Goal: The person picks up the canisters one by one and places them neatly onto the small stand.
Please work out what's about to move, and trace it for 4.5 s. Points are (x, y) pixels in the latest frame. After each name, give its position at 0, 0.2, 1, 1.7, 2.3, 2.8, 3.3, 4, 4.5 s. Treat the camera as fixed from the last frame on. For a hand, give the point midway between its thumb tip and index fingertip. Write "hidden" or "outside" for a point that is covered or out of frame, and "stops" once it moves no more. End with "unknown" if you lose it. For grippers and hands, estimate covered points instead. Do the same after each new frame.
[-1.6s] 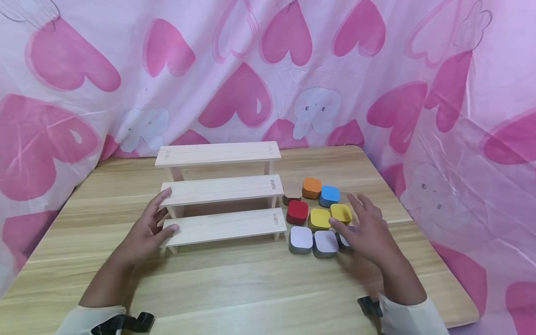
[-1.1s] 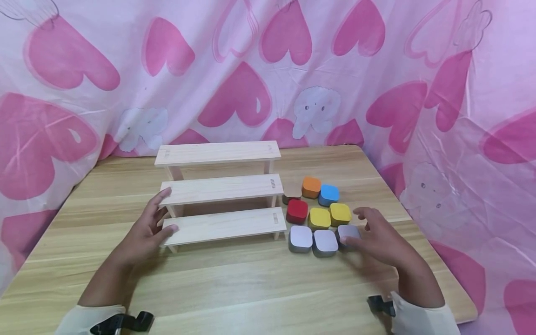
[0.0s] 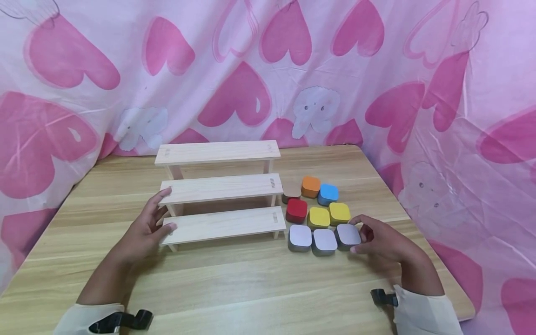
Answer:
lilac square tin canister: (348, 237) (348, 237) (350, 238) (354, 234) (348, 222) (333, 211) (307, 208) (275, 183) (235, 161)
right hand: (352, 240) (351, 241) (353, 243) (359, 242) (352, 228) (337, 216) (311, 216) (278, 188) (238, 166)

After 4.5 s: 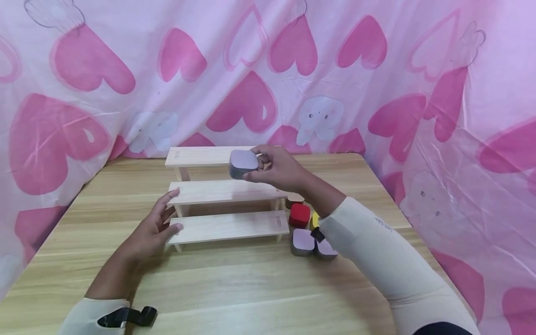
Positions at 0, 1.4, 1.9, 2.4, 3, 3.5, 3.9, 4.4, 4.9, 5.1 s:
lilac square tin canister: (244, 164) (193, 145) (190, 147) stops
right hand: (245, 169) (191, 148) (189, 150) (190, 150) (193, 148) (211, 144) (232, 145) (254, 156) (281, 185) (294, 194)

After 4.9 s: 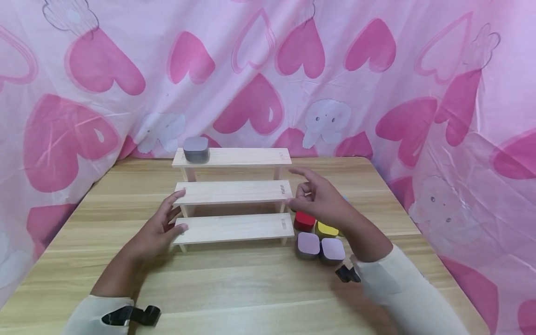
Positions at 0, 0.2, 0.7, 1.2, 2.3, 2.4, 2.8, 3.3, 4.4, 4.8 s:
lilac square tin canister: (332, 251) (332, 251) (332, 251) (332, 251) (332, 251) (332, 251) (332, 251) (333, 251) (340, 238) (338, 226)
right hand: (287, 186) (300, 196) (320, 218) (332, 230) (339, 253) (339, 254) (339, 256) (339, 259) (348, 245) (345, 231)

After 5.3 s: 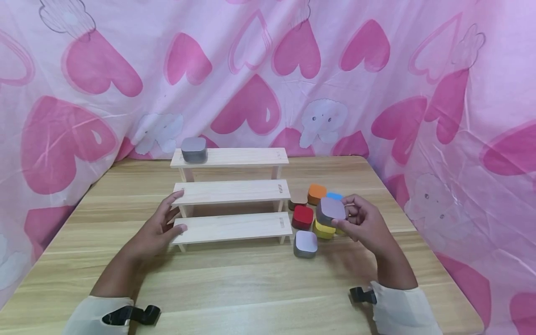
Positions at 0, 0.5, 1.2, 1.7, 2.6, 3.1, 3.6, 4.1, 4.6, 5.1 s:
lilac square tin canister: (331, 211) (323, 198) (288, 176) (264, 159) (235, 149) stops
right hand: (338, 215) (330, 202) (294, 177) (269, 159) (238, 149) (236, 149) (236, 150) (236, 150) (242, 147) (258, 148)

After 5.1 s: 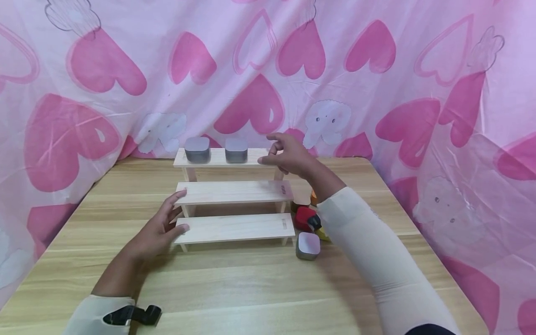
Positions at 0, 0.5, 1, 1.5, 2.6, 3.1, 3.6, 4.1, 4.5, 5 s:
lilac square tin canister: (308, 246) (308, 246) (308, 246) (308, 246) (308, 246) (308, 246) (309, 246) (309, 246) (312, 239) (316, 223)
right hand: (262, 148) (279, 165) (293, 205) (307, 228) (312, 250) (311, 251) (311, 251) (312, 251) (315, 242) (322, 224)

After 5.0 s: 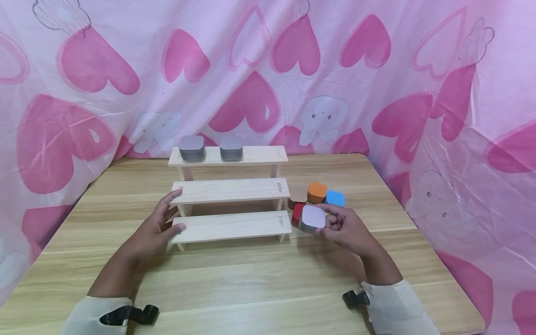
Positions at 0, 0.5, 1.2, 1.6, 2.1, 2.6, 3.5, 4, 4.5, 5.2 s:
lilac square tin canister: (312, 220) (313, 208) (293, 174) (279, 159) (272, 147) (268, 149) stops
right hand: (318, 221) (317, 209) (297, 174) (282, 156) (273, 147) (270, 149) (270, 148) (272, 146) (292, 142) (318, 175)

